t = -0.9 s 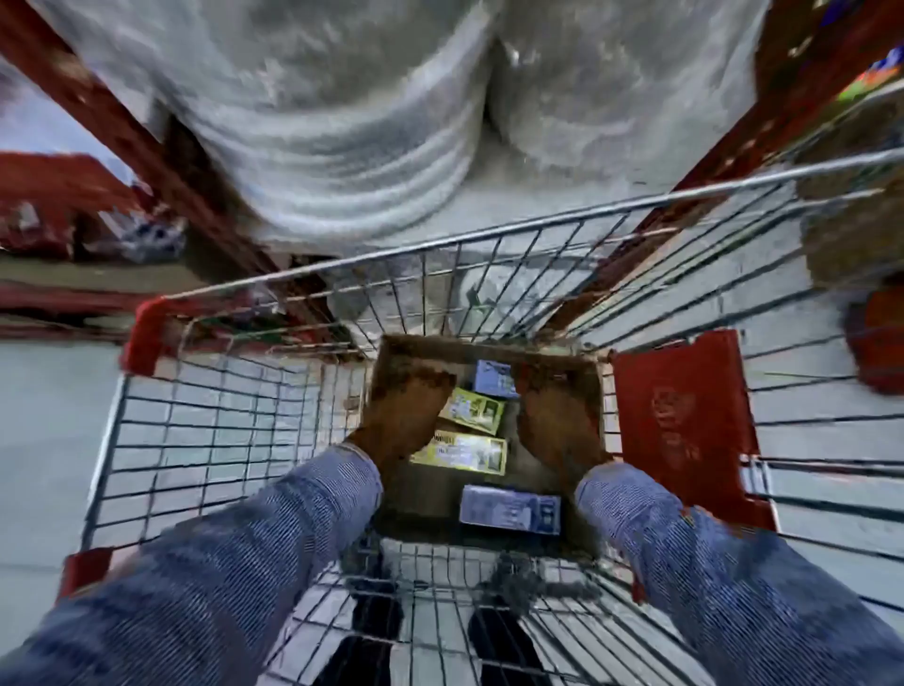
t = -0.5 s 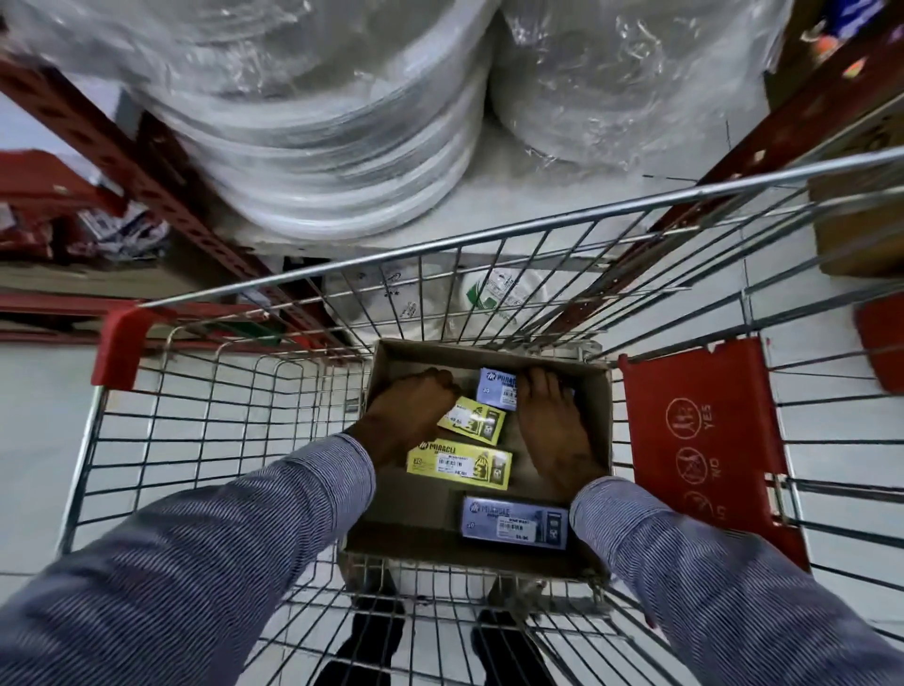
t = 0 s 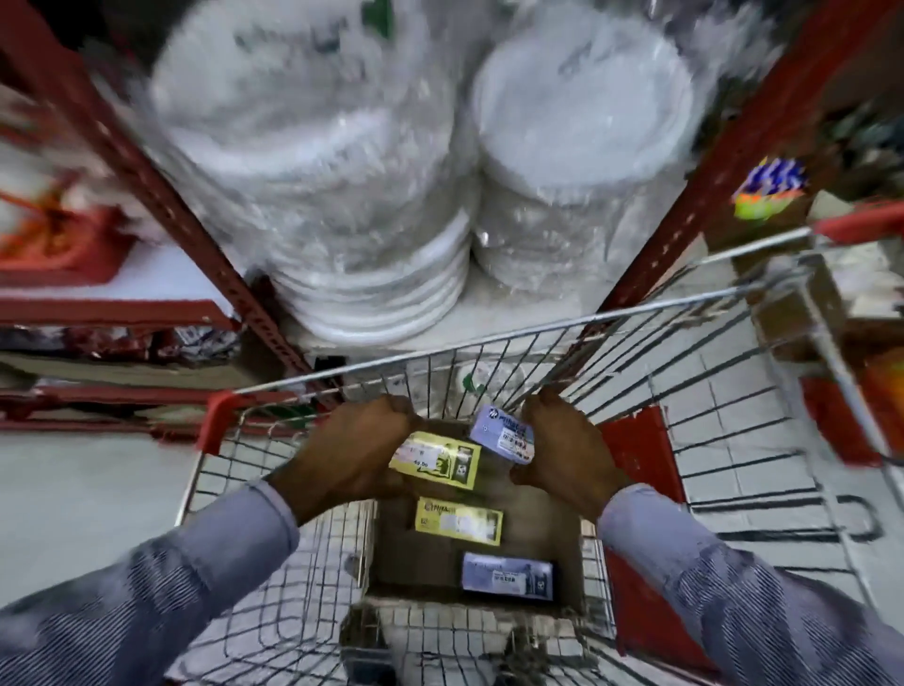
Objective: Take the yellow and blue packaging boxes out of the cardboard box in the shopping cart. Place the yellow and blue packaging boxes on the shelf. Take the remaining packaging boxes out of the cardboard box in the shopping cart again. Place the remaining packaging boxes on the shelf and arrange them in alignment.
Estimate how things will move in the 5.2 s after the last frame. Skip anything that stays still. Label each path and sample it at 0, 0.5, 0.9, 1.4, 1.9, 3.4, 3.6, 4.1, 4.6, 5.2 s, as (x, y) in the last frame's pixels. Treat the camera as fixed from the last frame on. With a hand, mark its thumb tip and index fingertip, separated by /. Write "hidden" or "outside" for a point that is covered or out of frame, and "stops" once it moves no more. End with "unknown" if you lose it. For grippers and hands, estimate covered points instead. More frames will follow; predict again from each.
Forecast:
yellow packaging box: (459, 521) hidden hidden hidden hidden (466, 526) (467, 526) (463, 472) (286, 82) hidden
blue packaging box: (507, 577) hidden hidden hidden hidden (504, 576) (498, 578) (503, 540) (574, 293) hidden

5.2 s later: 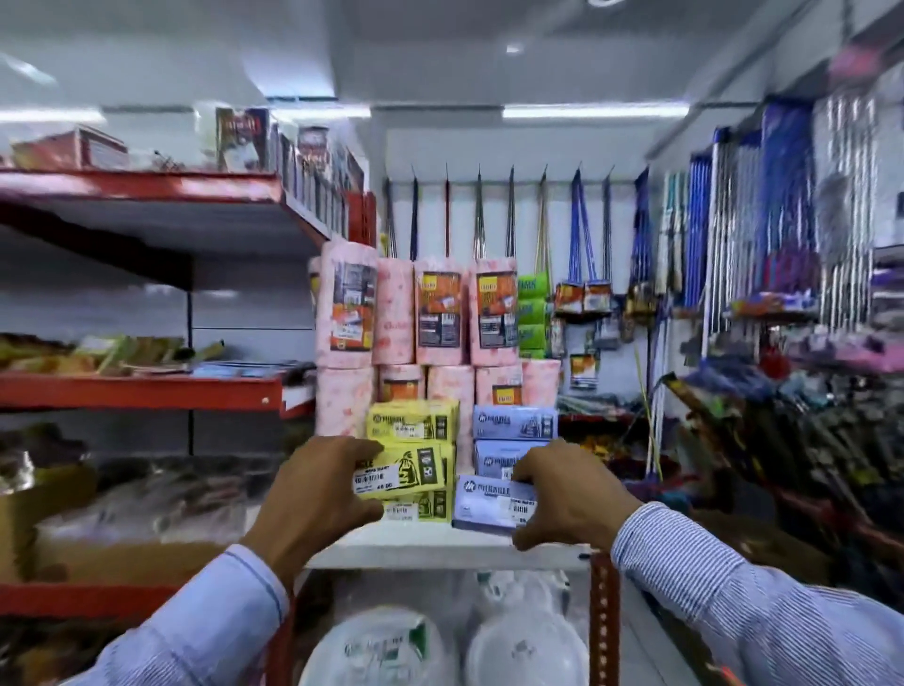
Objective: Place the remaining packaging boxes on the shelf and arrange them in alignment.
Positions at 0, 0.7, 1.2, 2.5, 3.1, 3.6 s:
yellow packaging box: (394, 471) (409, 436) stops
blue packaging box: (504, 506) (516, 431) (515, 435) (523, 433) stops
left hand: (377, 514)/(380, 461) (406, 453)/(413, 415) (398, 445)/(409, 417) (459, 472)/(450, 423) (503, 467)/(494, 420) (507, 469)/(501, 422)
right hand: (513, 543)/(545, 504) (520, 450)/(528, 430) (521, 451)/(519, 407) (473, 470)/(478, 420) (524, 468)/(535, 421) (523, 468)/(531, 422)

